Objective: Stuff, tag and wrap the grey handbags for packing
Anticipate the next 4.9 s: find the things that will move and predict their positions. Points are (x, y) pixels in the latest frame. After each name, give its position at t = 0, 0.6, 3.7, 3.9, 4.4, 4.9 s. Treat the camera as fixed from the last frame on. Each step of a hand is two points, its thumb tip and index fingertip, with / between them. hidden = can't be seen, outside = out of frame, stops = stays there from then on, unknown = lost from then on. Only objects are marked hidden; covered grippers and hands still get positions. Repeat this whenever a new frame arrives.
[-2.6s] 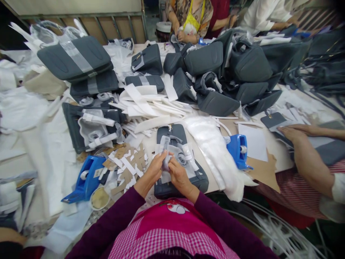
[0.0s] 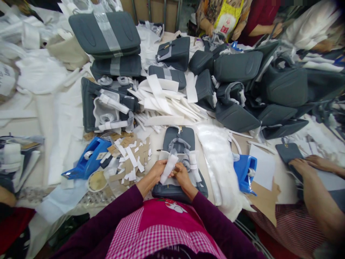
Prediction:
grey handbag with open flap: (178, 167) (176, 170) (176, 179) stops
left hand: (173, 163)/(175, 163) (171, 167)/(172, 167) (168, 171)/(167, 170) stops
right hand: (173, 173)/(171, 171) (174, 165)/(175, 164) (142, 146)/(143, 142) (145, 148)/(144, 143) (153, 147)/(147, 143) (151, 157)/(146, 150)

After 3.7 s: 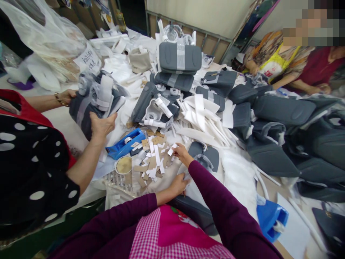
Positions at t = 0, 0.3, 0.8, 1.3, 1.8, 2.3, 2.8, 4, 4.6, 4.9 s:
white cardboard strip: (172, 150) (176, 150) (175, 154) (172, 153) (173, 152) (191, 146) (216, 187) (191, 179) (194, 174) (191, 173)
right hand: (172, 148)/(173, 145) (175, 151)/(175, 146) (179, 153)/(176, 147) (174, 161)/(172, 153) (176, 156)/(173, 154) (193, 145)/(193, 144) (212, 180)/(212, 179) (192, 181)/(194, 181) (199, 187)/(196, 180) (196, 177)/(193, 180)

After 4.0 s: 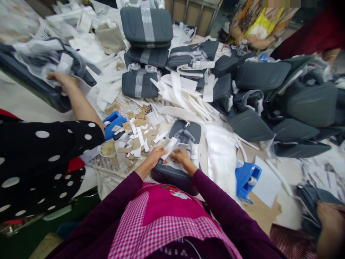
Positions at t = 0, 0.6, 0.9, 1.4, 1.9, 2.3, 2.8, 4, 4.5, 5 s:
grey handbag with open flap: (178, 161) (179, 162) (179, 163) (180, 164) (179, 165) (180, 166) (181, 163) (184, 159) stops
white cardboard strip: (171, 153) (173, 147) (169, 146) (165, 147) (165, 148) (164, 150) (165, 153) (173, 150) stops
piece of clear tape: hidden hidden hidden hidden hidden hidden hidden hidden (253, 197) (253, 209)
left hand: (171, 151)/(168, 152) (170, 152)/(168, 153) (170, 152)/(169, 153) (172, 151)/(172, 149) (172, 152)/(171, 150) (171, 151)/(171, 152) (166, 152)/(167, 155) (174, 153)/(171, 151) stops
right hand: (172, 154)/(174, 154) (178, 158)/(175, 153) (173, 148)/(172, 152) (171, 147)/(168, 148) (169, 147)/(167, 146) (168, 146)/(167, 147) (172, 151)/(168, 153) (264, 189)/(260, 183) (257, 194)/(257, 192) (253, 210)/(249, 211)

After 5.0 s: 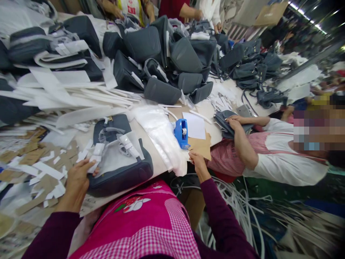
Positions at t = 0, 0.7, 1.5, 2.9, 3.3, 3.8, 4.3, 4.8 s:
grey handbag with open flap: (119, 158) (122, 160) (126, 160) (124, 158) (123, 158) (124, 158) (119, 159) (120, 161)
white cardboard strip: (95, 159) (98, 161) (100, 160) (100, 160) (100, 169) (101, 169) (92, 171) (92, 168)
piece of clear tape: (189, 152) (116, 154) (97, 159) hidden hidden hidden hidden hidden
small white cardboard strip: hidden hidden hidden hidden hidden (65, 154) (41, 179) (26, 207)
left hand: (100, 162)/(94, 161) (94, 163)/(87, 163) (94, 162)/(95, 161) (92, 163)/(93, 159) (81, 158)/(79, 154) (76, 156)/(76, 156) (48, 173)/(43, 178) (34, 196)/(31, 199)
right hand: (189, 153)/(189, 155) (117, 156)/(121, 158) (97, 160)/(100, 162) (86, 163)/(90, 161) (88, 162)/(92, 157) (87, 162)/(93, 158) (76, 169)/(68, 160) (28, 209)/(21, 216)

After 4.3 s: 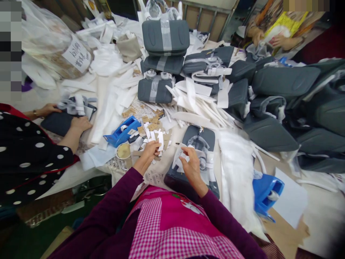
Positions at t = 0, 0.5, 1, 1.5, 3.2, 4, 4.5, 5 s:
grey handbag with buckled flap: outside outside outside outside (253, 146) (236, 111) (158, 86) (158, 86)
small white cardboard strip: (158, 146) (151, 160) (148, 163) (153, 153) hidden hidden hidden hidden
left hand: (163, 145)/(159, 146) (155, 156)/(152, 155) (148, 163)/(147, 162) (145, 157)/(145, 154) (188, 170)/(190, 168) (150, 175)/(154, 171) unknown
right hand: (181, 158)/(181, 149) (154, 164)/(150, 165) (152, 165)/(149, 167) (158, 157)/(156, 156) (276, 149)/(274, 145) (256, 99)/(270, 90) (131, 89)/(128, 91) (149, 122)/(147, 117)

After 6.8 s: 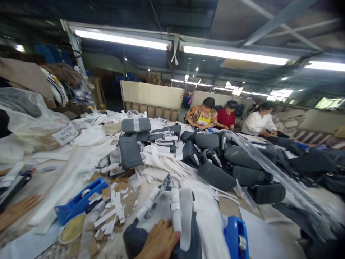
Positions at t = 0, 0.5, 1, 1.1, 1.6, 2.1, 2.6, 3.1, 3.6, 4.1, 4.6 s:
grey handbag with open flap: (163, 223) (162, 228) (160, 240) (160, 239) (162, 245) (165, 246) (166, 244) (164, 243) (161, 244) (161, 241) (162, 241)

